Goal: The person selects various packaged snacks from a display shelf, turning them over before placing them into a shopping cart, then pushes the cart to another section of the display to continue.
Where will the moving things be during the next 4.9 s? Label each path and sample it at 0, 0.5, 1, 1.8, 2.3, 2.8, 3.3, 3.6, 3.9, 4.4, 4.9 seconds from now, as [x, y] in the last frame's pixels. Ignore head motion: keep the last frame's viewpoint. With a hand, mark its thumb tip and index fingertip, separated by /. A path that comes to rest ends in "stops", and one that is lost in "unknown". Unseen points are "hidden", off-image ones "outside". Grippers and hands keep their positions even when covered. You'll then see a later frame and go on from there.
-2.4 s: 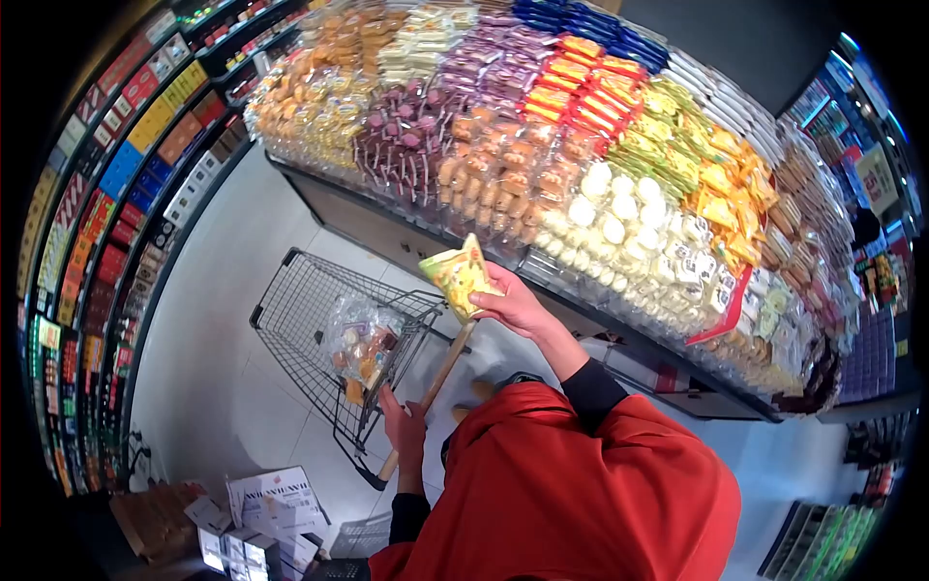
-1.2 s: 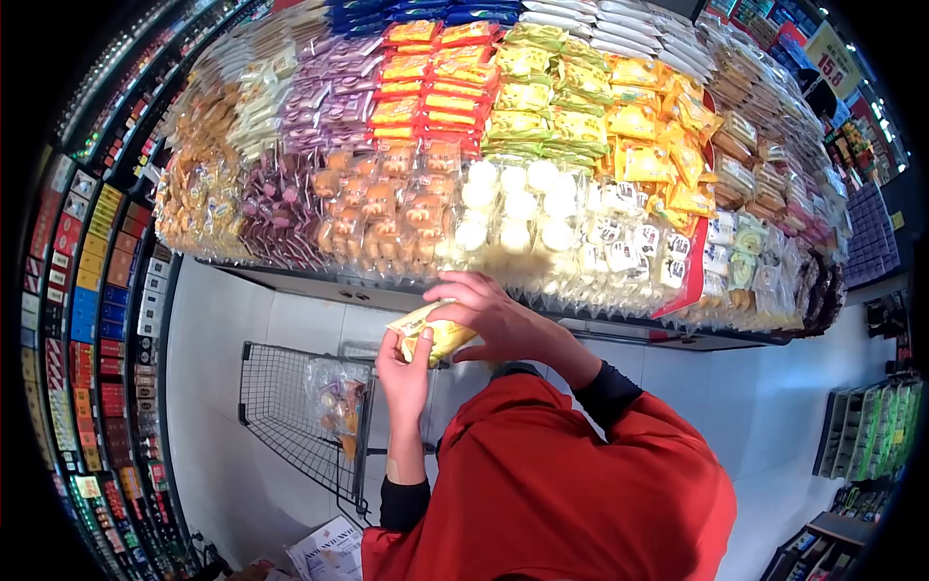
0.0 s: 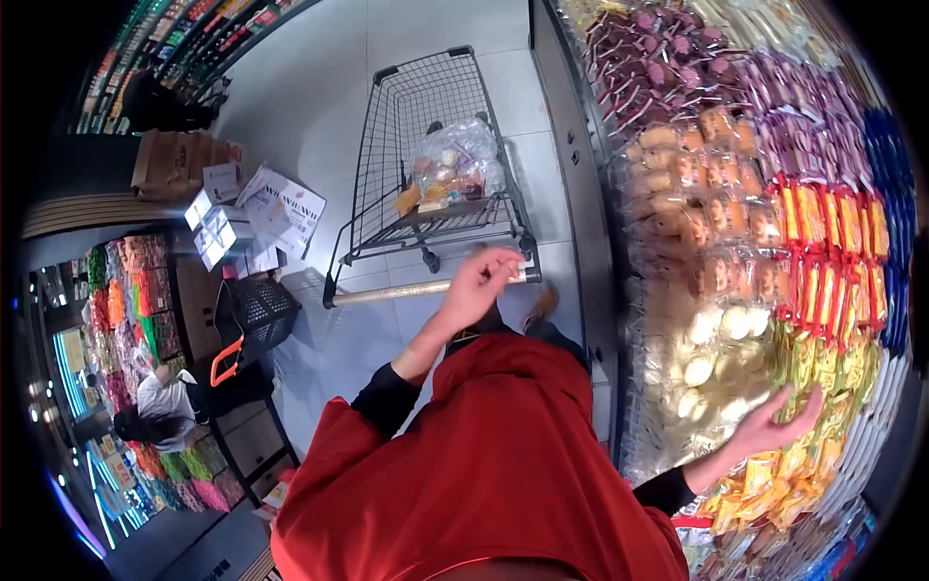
wire shopping cart: [433, 167] [426, 157] [436, 116] [426, 130] [423, 123] [423, 123] [400, 112] [390, 101] [425, 128] [422, 114] [418, 102]
dark purple pastry packet: [467, 190] [467, 190] [469, 183] [428, 124] [449, 167] [582, 60] [661, 28] [639, 12] stops
golden yellow snack packet: [406, 200] [406, 200] [406, 200] [406, 200] [406, 200] [406, 200] [406, 200] [406, 200] [406, 200] [405, 159] [404, 115]
left hand: [509, 268]/[520, 264] [444, 191]/[449, 179] [473, 185]/[478, 171] [417, 132]/[418, 110] [440, 174]/[435, 162] [479, 181]/[476, 146] [455, 193]/[460, 165] [437, 164]/[443, 142] [402, 140]/[402, 137] [399, 154]/[399, 148] [387, 104]/[388, 95]
right hand: [793, 383]/[820, 384] [475, 259]/[473, 247] [479, 235]/[481, 222] [476, 204]/[480, 207] [479, 171]/[472, 167] [573, 58]/[595, 43] [638, 18]/[656, 9] [603, 10]/outside [488, 121]/[496, 107] [491, 136]/[496, 127] [492, 111]/[491, 104]

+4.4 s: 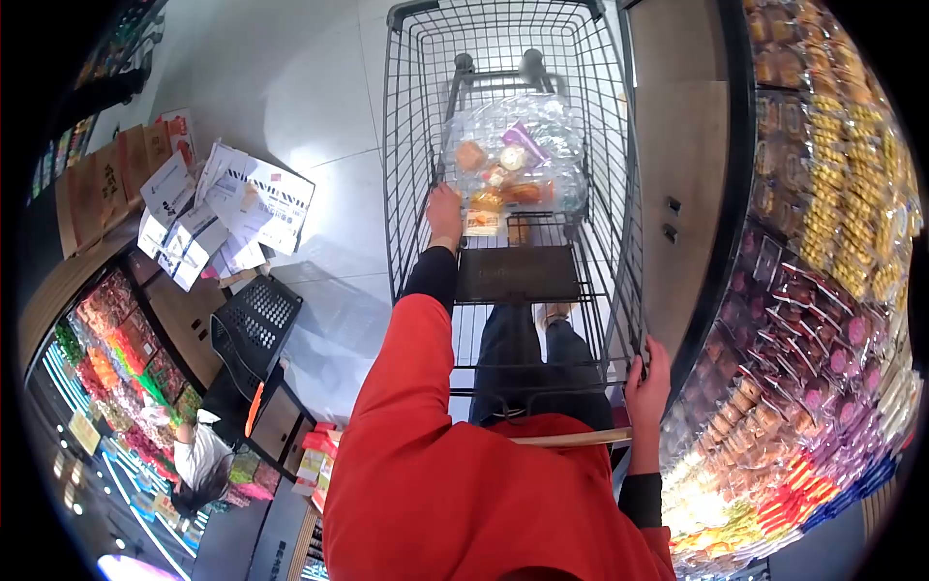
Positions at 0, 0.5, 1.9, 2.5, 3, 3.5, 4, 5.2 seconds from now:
wire shopping cart: [511, 196] [512, 184] [511, 137] stops
golden yellow snack packet: [457, 211] [459, 158] [709, 469] [722, 491] [711, 509] [702, 539] [693, 547] [711, 549]
left hand: [447, 203]/[445, 191] [448, 171]/[450, 153] [700, 481]/[716, 476] [726, 471]/[736, 453] [699, 511]/[717, 499] [693, 529]/[708, 513] [685, 545]/[694, 540] [606, 478]/[615, 470]
right hand: [640, 359]/[648, 339] [658, 338]/[660, 317] [726, 426]/[685, 427] [705, 504]/[722, 487] [689, 523]/[709, 510] [683, 547]/[702, 533] [679, 552]/[692, 544] [715, 555]/[718, 559]

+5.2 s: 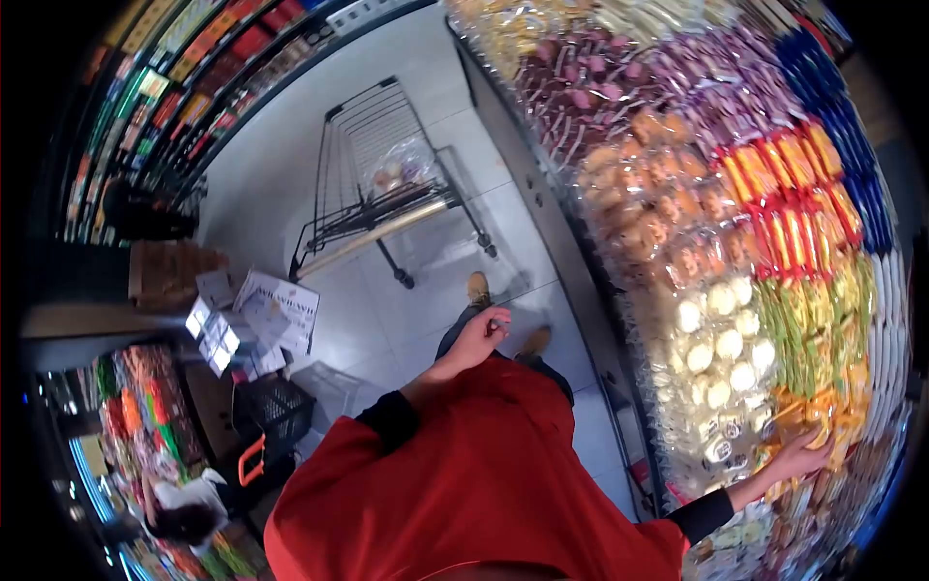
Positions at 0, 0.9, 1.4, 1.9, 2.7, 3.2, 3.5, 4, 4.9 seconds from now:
wire shopping cart: [374, 174] [373, 163] [378, 154] [370, 145] [362, 138] [352, 138] [352, 138] [352, 138] [359, 112]
orange-edged clear bread packet: hidden [391, 172] [413, 183] [378, 132] [365, 112] [391, 145] [407, 136] [387, 130] outside
left hand: [503, 330]/[507, 315] [375, 179]/[375, 179] [407, 188]/[408, 184] [373, 145]/[375, 131] [364, 118]/[356, 106] [370, 141]/[373, 123] [366, 142]/[377, 131] [359, 145]/[363, 134] [367, 175]/[370, 186]
right hand: [823, 420]/[836, 428] [405, 200]/[405, 197] [409, 201]/[412, 203] [407, 189]/[407, 191] [398, 159]/[402, 160] [417, 117]/[407, 123] [424, 113]/[425, 113] [361, 150]/[372, 137] outside

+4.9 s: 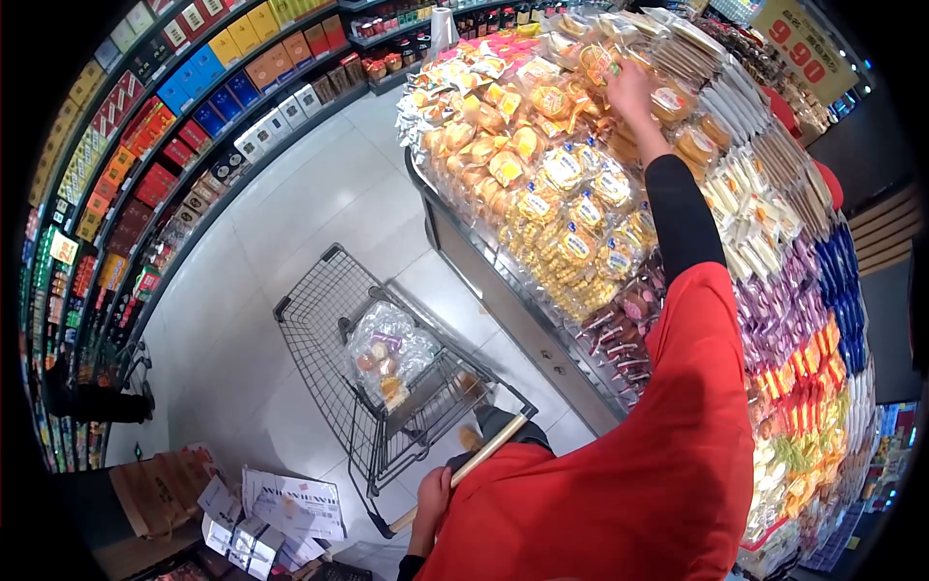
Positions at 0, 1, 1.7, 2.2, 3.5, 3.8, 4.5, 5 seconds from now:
wire shopping cart: [377, 370] [350, 362] [346, 325] [356, 337] [356, 352] stops
orange-edged clear bread packet: [599, 65] [583, 92] [583, 92] [583, 92] hidden hidden hidden hidden
cream-white snack packet: [393, 392] [393, 392] [384, 376] [366, 363] [558, 414] [621, 363] [727, 185] hidden
left hand: [449, 470]/[449, 472] [380, 422]/[380, 421] [401, 382]/[376, 381] [373, 377]/[349, 369] [532, 417]/[532, 407] [549, 416]/[546, 388] [419, 450]/[408, 435] [371, 389]/[364, 383]
right hand: [603, 69]/[616, 62] [510, 165]/[519, 139] [452, 386]/[453, 373] [441, 382]/[441, 368] [556, 417]/[564, 406] [631, 361]/[636, 349] [729, 200]/[728, 186] [473, 369]/[475, 353]

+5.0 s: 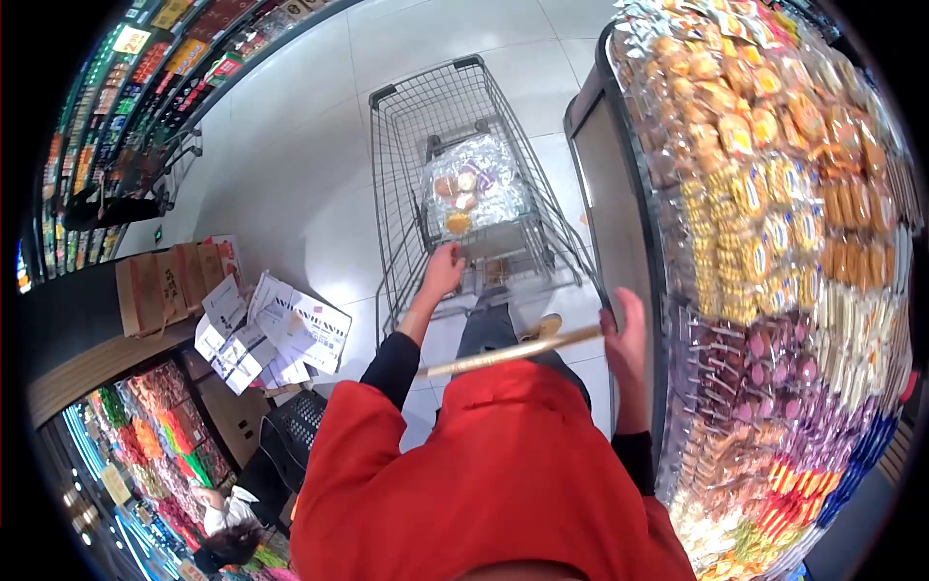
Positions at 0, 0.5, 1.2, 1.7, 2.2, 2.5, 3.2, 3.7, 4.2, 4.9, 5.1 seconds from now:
wire shopping cart: [464, 203] [471, 159] [474, 164] [463, 175] [477, 174] stops
round white cake in clear wrapper: [466, 182] [467, 175] [494, 126] [615, 198] [645, 293] [669, 327] [648, 428] [704, 551] [713, 546] [714, 546] [716, 536]
left hand: [462, 259]/[457, 248] [480, 183]/[467, 164] [499, 142]/[472, 116] [616, 240]/[583, 154] [635, 332]/[657, 269] [643, 333]/[673, 289] [632, 422]/[660, 400] [616, 418]/[633, 405] [619, 420]/[631, 401] [610, 421]/[623, 402] [609, 424]/[621, 405]
right hand: [608, 310]/[617, 294] [594, 301]/[594, 286] [593, 289]/[595, 276] [584, 275]/[593, 263] [640, 301]/[641, 278] [664, 341]/[683, 321] [634, 438]/[658, 422] [700, 547]/[698, 551] [714, 539]/[713, 540] [711, 543]/[709, 536] [711, 534]/[708, 527]

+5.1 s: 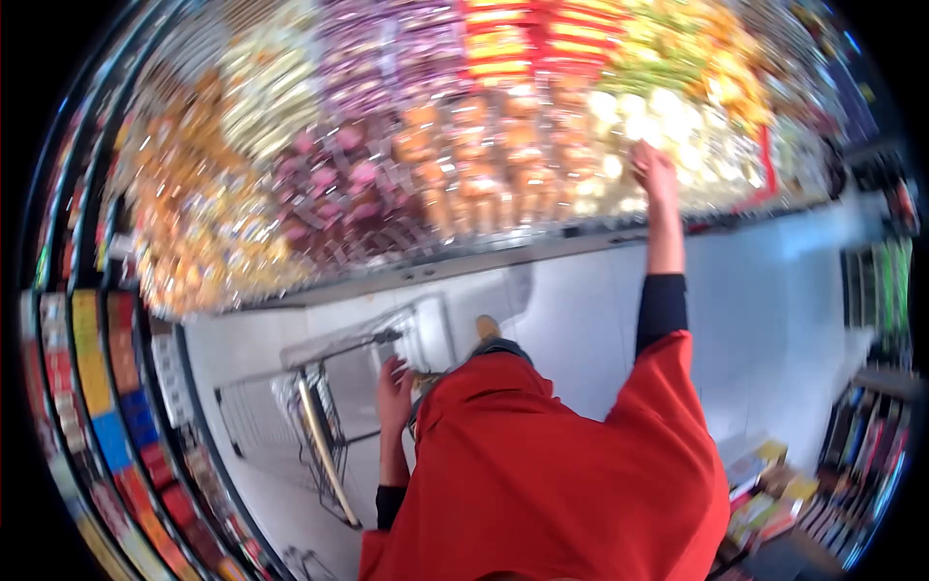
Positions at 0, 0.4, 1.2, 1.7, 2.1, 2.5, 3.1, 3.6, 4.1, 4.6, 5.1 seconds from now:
wire shopping cart: [286, 428] [286, 428] [286, 428] [274, 418] [272, 419] [272, 428] [281, 428] [281, 428] [281, 428] [281, 428] [262, 427]
waffle in clear wrapper: [324, 420] [324, 420] [324, 420] [324, 420] [319, 421] [216, 435] [233, 404] [244, 376] [211, 202] [186, 278] hidden
left hand: [410, 373]/[396, 356] [416, 384]/[401, 372] [281, 458]/[277, 453] [332, 417]/[326, 415] [319, 425]/[315, 424] [231, 447]/[216, 444] [246, 430]/[232, 433] [256, 392]/[239, 384] [315, 435]/[296, 431] [287, 453]/[280, 450] [294, 410]/[288, 405]
right hand: [642, 142]/[638, 147] [631, 135]/[655, 129] [327, 377]/[311, 368] [303, 431]/[294, 430] [297, 434]/[290, 433] [285, 418]/[287, 419] [243, 408]/[233, 388] [241, 365]/[231, 358] [216, 219]/[213, 199] [205, 299]/[199, 282] [284, 411]/[279, 404]

